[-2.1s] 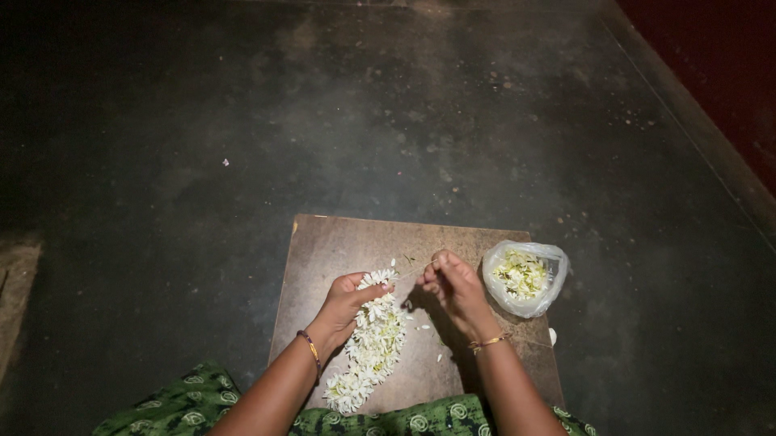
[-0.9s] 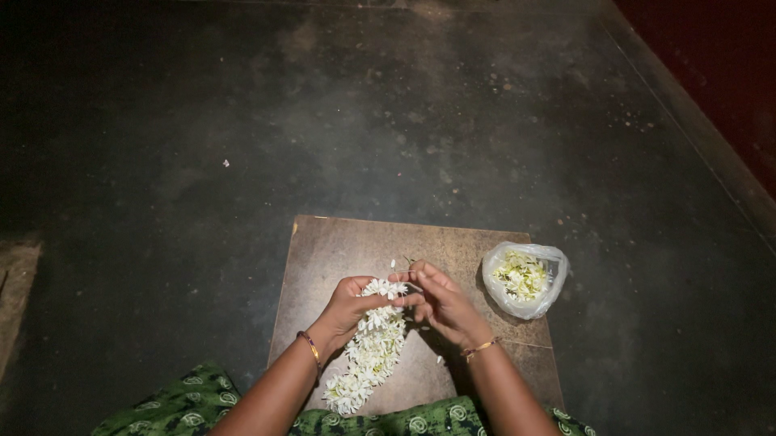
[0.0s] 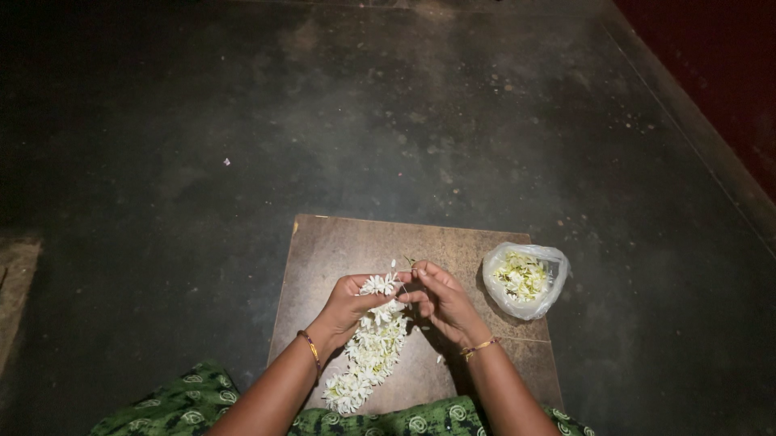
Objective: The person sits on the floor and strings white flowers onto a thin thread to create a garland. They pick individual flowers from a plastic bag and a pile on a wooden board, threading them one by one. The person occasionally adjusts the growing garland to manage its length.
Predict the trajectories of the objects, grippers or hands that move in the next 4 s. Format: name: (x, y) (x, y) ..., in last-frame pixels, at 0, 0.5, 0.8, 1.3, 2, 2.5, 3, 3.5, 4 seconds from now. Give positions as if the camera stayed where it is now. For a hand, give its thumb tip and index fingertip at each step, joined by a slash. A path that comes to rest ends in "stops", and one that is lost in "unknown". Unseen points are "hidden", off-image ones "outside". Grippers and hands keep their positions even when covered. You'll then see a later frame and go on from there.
white flower garland: (376, 343) (375, 345) (370, 353) (349, 360) (363, 355) (367, 349) (362, 344) stops
thin white thread: (406, 289) (417, 272) (424, 283) (442, 303) (459, 336) (459, 334) (464, 325) (517, 333) (520, 332)
small bunch of loose white flowers: hidden hidden hidden hidden hidden hidden (519, 267) (433, 267) (408, 267)
left hand: (390, 297)/(397, 282) (383, 296)/(391, 285) (371, 314)/(376, 303) (349, 317)/(360, 299) (396, 319)/(400, 312) (399, 305)/(403, 298) (386, 283)/(387, 273) (391, 288)/(392, 280) (392, 288)/(392, 284)
right hand: (422, 270)/(415, 276) (455, 257)/(449, 258) (467, 257)/(464, 259) (466, 294)/(467, 300) (516, 278)/(516, 265) (488, 284)/(497, 269) (516, 274)/(525, 264) (439, 273)/(441, 259) (448, 268)/(446, 263)

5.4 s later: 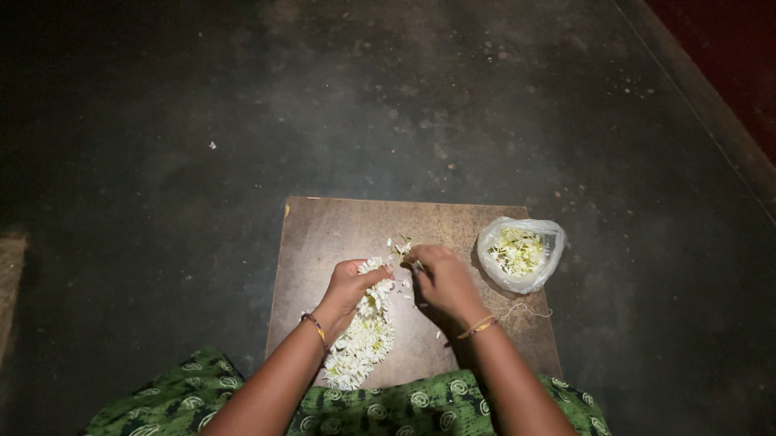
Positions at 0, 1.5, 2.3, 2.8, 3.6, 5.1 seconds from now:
right hand: (418, 275)/(409, 261) (417, 260)/(409, 251) (392, 273)/(394, 267) (399, 265)/(391, 262) (403, 272)/(399, 283) (405, 263)/(400, 270)

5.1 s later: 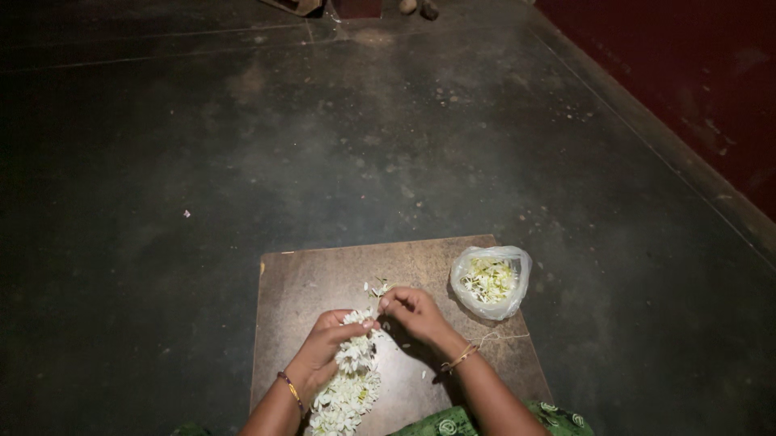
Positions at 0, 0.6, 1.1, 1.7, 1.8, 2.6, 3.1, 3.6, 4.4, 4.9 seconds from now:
thin white thread: (487, 339) (385, 300) (380, 308) (383, 311) (382, 312) (381, 309) (395, 291) (400, 318) (500, 326) (501, 325)
left hand: (370, 327)/(374, 325) (362, 316)/(364, 312) (361, 317)/(364, 311) (370, 328)/(371, 324) (366, 324)/(370, 320) (367, 320)/(371, 314) (367, 322)/(369, 317) (363, 338)/(365, 333) (366, 322)/(364, 317) (366, 317)/(369, 316)
right hand: (383, 303)/(379, 310) (416, 273)/(415, 284) (388, 302)/(394, 317) (392, 295)/(385, 301) (392, 294)/(381, 298) (391, 293)/(386, 300) (421, 271)/(418, 276) (439, 277)/(438, 284) (402, 309)/(405, 305) (402, 303)/(407, 301)

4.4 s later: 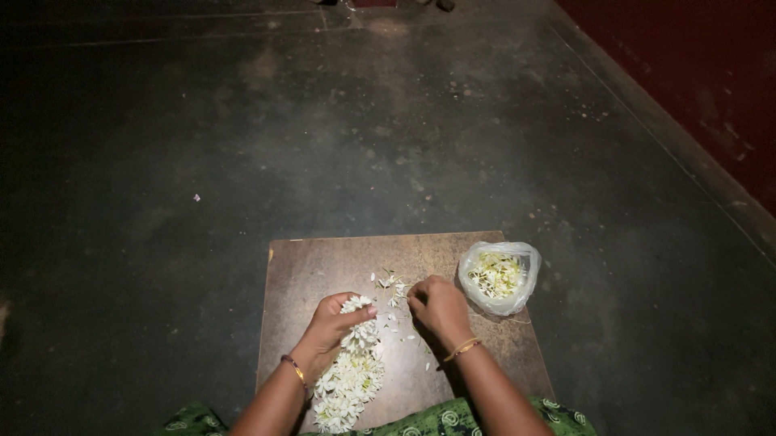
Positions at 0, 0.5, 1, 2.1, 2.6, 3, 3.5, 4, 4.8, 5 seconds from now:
thin white thread: (509, 320) (511, 319) (512, 318) hidden hidden hidden hidden (385, 303) hidden hidden
right hand: (410, 301)/(413, 296) (411, 294)/(415, 292) (382, 303)/(383, 301) (396, 300)/(395, 297) (382, 301)/(384, 299) (382, 304)/(380, 302) (387, 300)/(377, 299) (393, 299)/(393, 313) (387, 305)/(383, 312) (388, 297)/(384, 303)

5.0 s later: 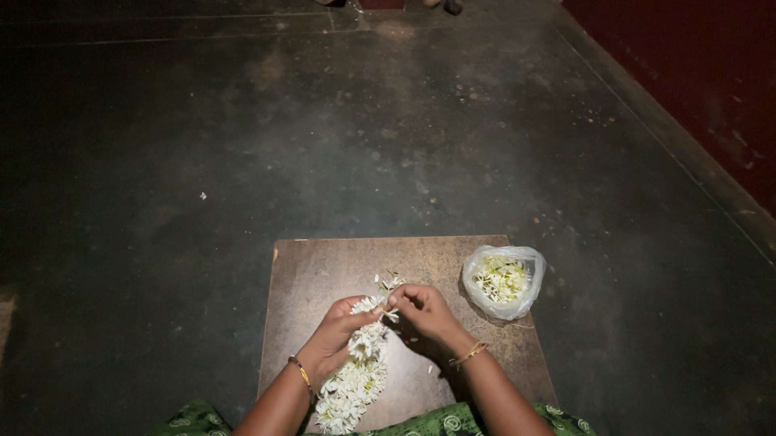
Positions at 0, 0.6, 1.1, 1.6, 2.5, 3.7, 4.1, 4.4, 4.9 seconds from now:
thin white thread: hidden (395, 295) (396, 297) (398, 298) (395, 303) (409, 310) hidden hidden hidden
left hand: (380, 312)/(384, 309) (378, 306)/(377, 304) (377, 307)/(380, 303) (382, 317)/(383, 310) (381, 314)/(385, 299) (376, 335)/(384, 329) (380, 316)/(383, 313) (374, 306)/(373, 304) (374, 306)/(377, 308)
right hand: (390, 298)/(386, 304) (415, 275)/(411, 287) (399, 290)/(397, 309) (416, 276)/(408, 285) (408, 282)/(399, 289) (441, 274)/(436, 278) (416, 293)/(416, 284) (413, 296)/(416, 293) (386, 303)/(385, 298)

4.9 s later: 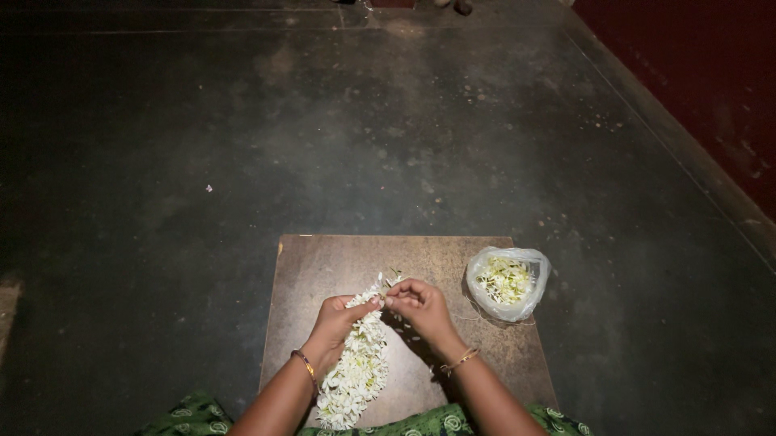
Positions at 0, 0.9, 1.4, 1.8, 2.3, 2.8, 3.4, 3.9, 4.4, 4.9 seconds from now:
right hand: (389, 302)/(389, 296) (407, 303)/(390, 290) (394, 297)/(394, 295) (385, 307)/(384, 303) (392, 290)/(380, 293) (395, 301)/(396, 310) (383, 318)/(384, 323) (389, 303)/(387, 308) (402, 291)/(401, 298) (420, 270)/(416, 282)

